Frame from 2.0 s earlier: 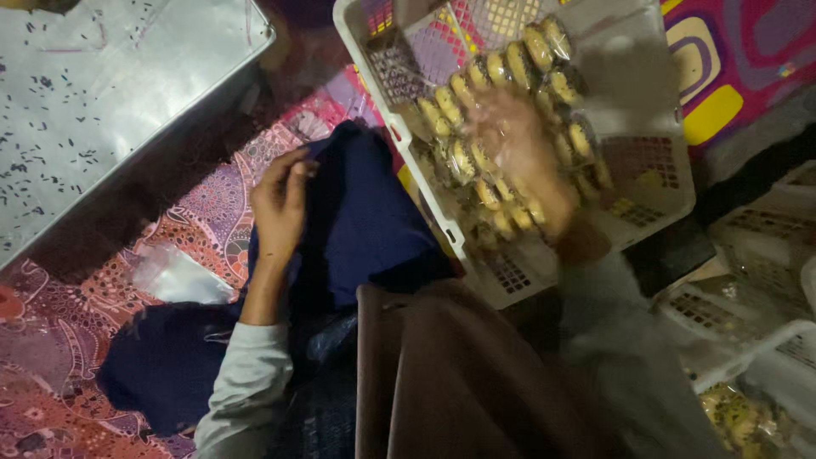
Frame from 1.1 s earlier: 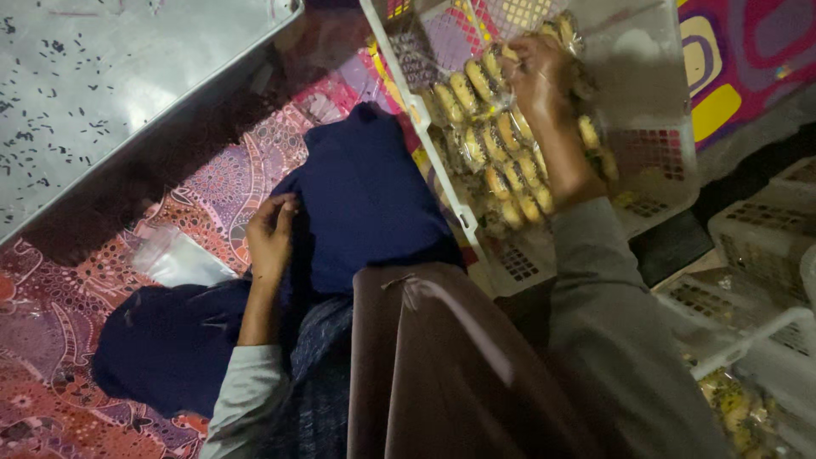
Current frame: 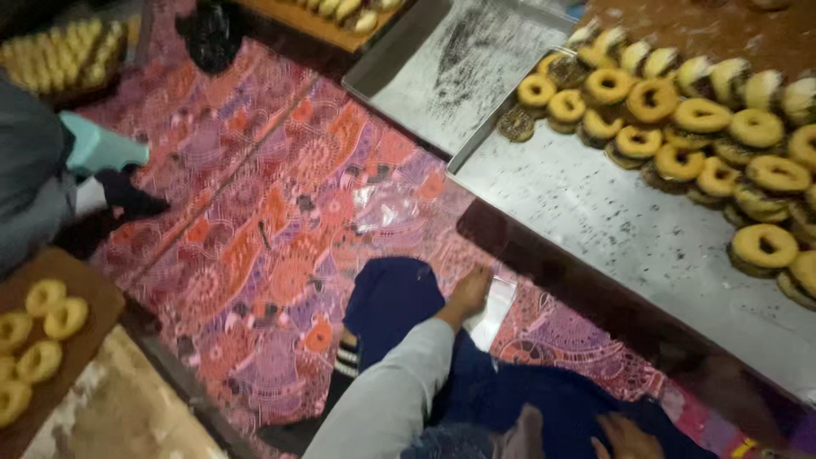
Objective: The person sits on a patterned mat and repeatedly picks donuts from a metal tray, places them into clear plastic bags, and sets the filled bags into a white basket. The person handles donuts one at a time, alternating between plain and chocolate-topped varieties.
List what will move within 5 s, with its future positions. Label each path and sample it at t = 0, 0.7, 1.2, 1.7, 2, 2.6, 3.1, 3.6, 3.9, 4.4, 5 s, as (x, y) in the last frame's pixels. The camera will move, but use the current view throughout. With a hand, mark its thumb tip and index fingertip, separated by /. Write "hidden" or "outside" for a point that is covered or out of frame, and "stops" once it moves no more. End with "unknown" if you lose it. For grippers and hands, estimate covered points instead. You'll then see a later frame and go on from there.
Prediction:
chocolate sprinkle donut: (516, 124) (516, 124) (516, 124) (516, 124) hidden hidden hidden (532, 140) (492, 209) (490, 242) (416, 306)
clear plastic bag: hidden (493, 304) (498, 312) (497, 283) (500, 290) (528, 285) (487, 258) (454, 205) (472, 209) (493, 240) (421, 300)
left hand: (479, 288)/(486, 277) (492, 280)/(492, 275) (503, 290)/(500, 275) (501, 277)/(499, 275) (491, 278)/(489, 277) (503, 286)/(503, 280) (480, 260)/(475, 238) (437, 201)/(440, 195) (444, 202)/(453, 195) (500, 283)/(456, 241) (396, 303)/(401, 304)
right hand: (582, 438)/(590, 409) (532, 348)/(542, 338) (516, 287)/(522, 283) (515, 276)/(518, 269) (519, 283)/(517, 281) (511, 290)/(511, 271) (493, 281)/(489, 263) (530, 157)/(552, 143) (500, 234)/(520, 206) (492, 259)/(512, 241) (425, 308)/(427, 303)

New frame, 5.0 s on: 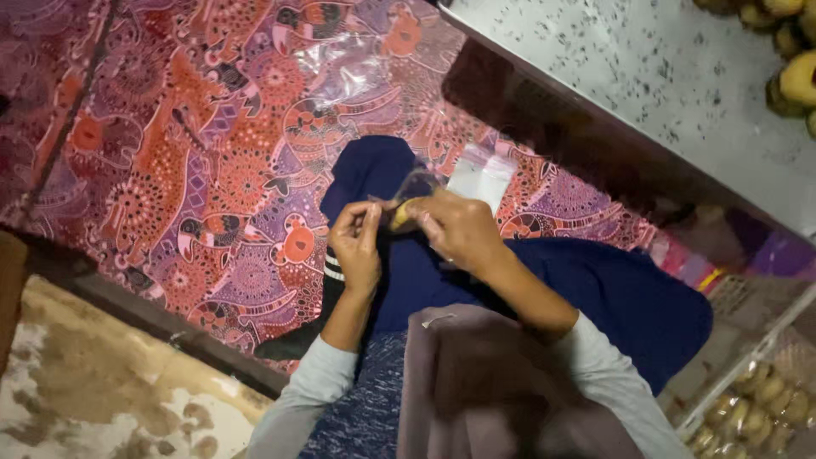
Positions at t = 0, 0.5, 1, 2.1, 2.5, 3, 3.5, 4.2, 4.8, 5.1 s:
chocolate sprinkle donut: (407, 213) (391, 221) (369, 181) (402, 214) (549, 195) (564, 228) stops
chocolate sprinkle donut: (799, 79) (799, 79) (799, 79) hidden hidden hidden hidden outside (700, 119) (520, 173)
clear plastic bag: (411, 201) (394, 212) (374, 175) (403, 212) (546, 196) (563, 228) stops
clear plastic bag: hidden hidden hidden hidden (496, 182) (502, 162) (616, 156) (615, 91) (568, 135) (516, 168)
left hand: (377, 205)/(383, 205) (388, 204)/(390, 194) (382, 187)/(385, 178) (374, 212)/(373, 227) (491, 166)/(489, 154) (510, 165)/(505, 142) (591, 182)/(609, 161) (576, 49)/(609, 54) (586, 123)/(558, 77) (473, 178)/(479, 164)
right hand: (416, 209)/(416, 201) (394, 218)/(377, 182) (431, 191)/(428, 159) (426, 208)/(433, 211) (563, 185)/(564, 179) (514, 159)/(518, 150) (600, 180)/(624, 150) (794, 73)/outside (608, 138)/(693, 105) (503, 195)/(547, 151)

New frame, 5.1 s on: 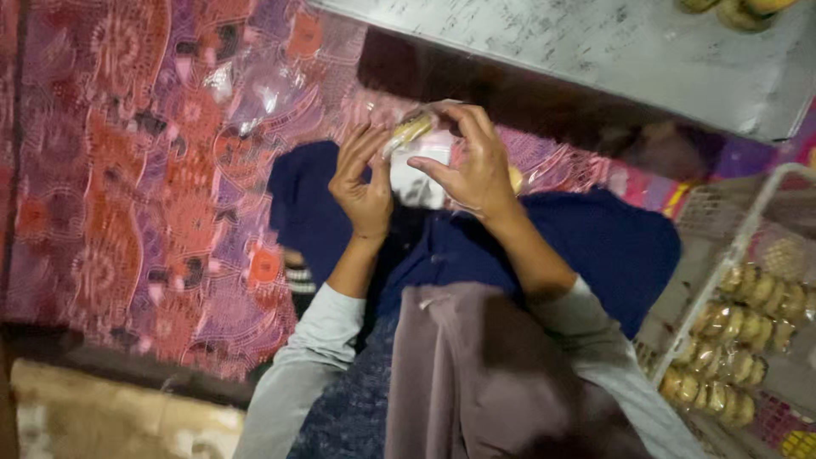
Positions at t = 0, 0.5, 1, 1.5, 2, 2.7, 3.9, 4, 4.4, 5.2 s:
chocolate sprinkle donut: (411, 131) (331, 247) (340, 225) (345, 220) (319, 216) (507, 179) (604, 166) (604, 166) (604, 166) hidden
clear plastic bag: (413, 129) (336, 235) (342, 217) (340, 201) (319, 213) (501, 181) (600, 164) (600, 164) (600, 164) hidden
large metal tray of donuts: (599, 45) (599, 45) (599, 45) (599, 45) (599, 45) (599, 45) (599, 45) (599, 45) outside (511, 24)
left hand: (383, 150)/(384, 135) (327, 214)/(331, 205) (325, 206)/(329, 199) (295, 213)/(324, 202) (305, 227)/(314, 238) (417, 202)/(415, 198) (327, 104)/(309, 95) (267, 127)/(223, 112) (370, 110)/(365, 95) (394, 91)/(387, 85)
right hand: (413, 159)/(440, 106) (339, 231)/(328, 212) (419, 180)/(408, 164) (375, 205)/(364, 198) (365, 203)/(374, 207) (511, 165)/(512, 165) (644, 156)/(650, 145) (696, 153)/(716, 140) (691, 140)/(703, 140) (806, 90)/(762, 90)

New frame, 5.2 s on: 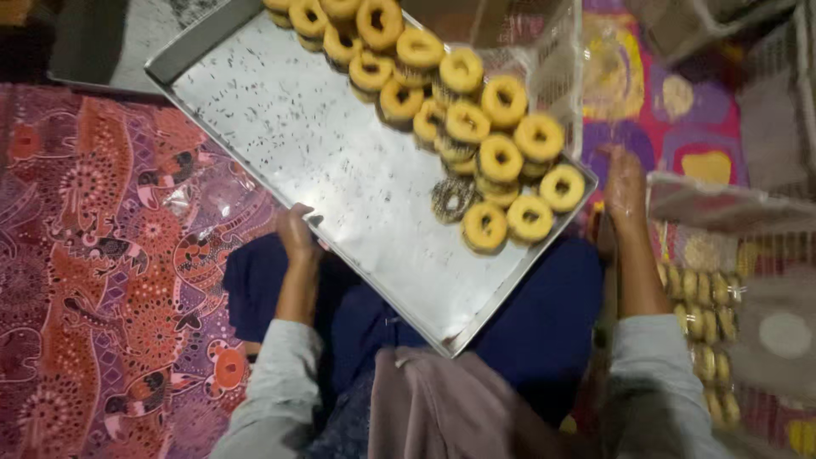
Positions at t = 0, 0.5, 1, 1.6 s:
large metal tray of donuts: (376, 147) (363, 190) (465, 180) (484, 204)
left hand: (308, 205)/(302, 200) (250, 190)/(251, 189) (369, 103)/(369, 107) (388, 92)/(380, 92)
right hand: (620, 150)/(595, 152) (515, 197)/(501, 188) (549, 320)/(547, 309) (515, 341)/(505, 325)

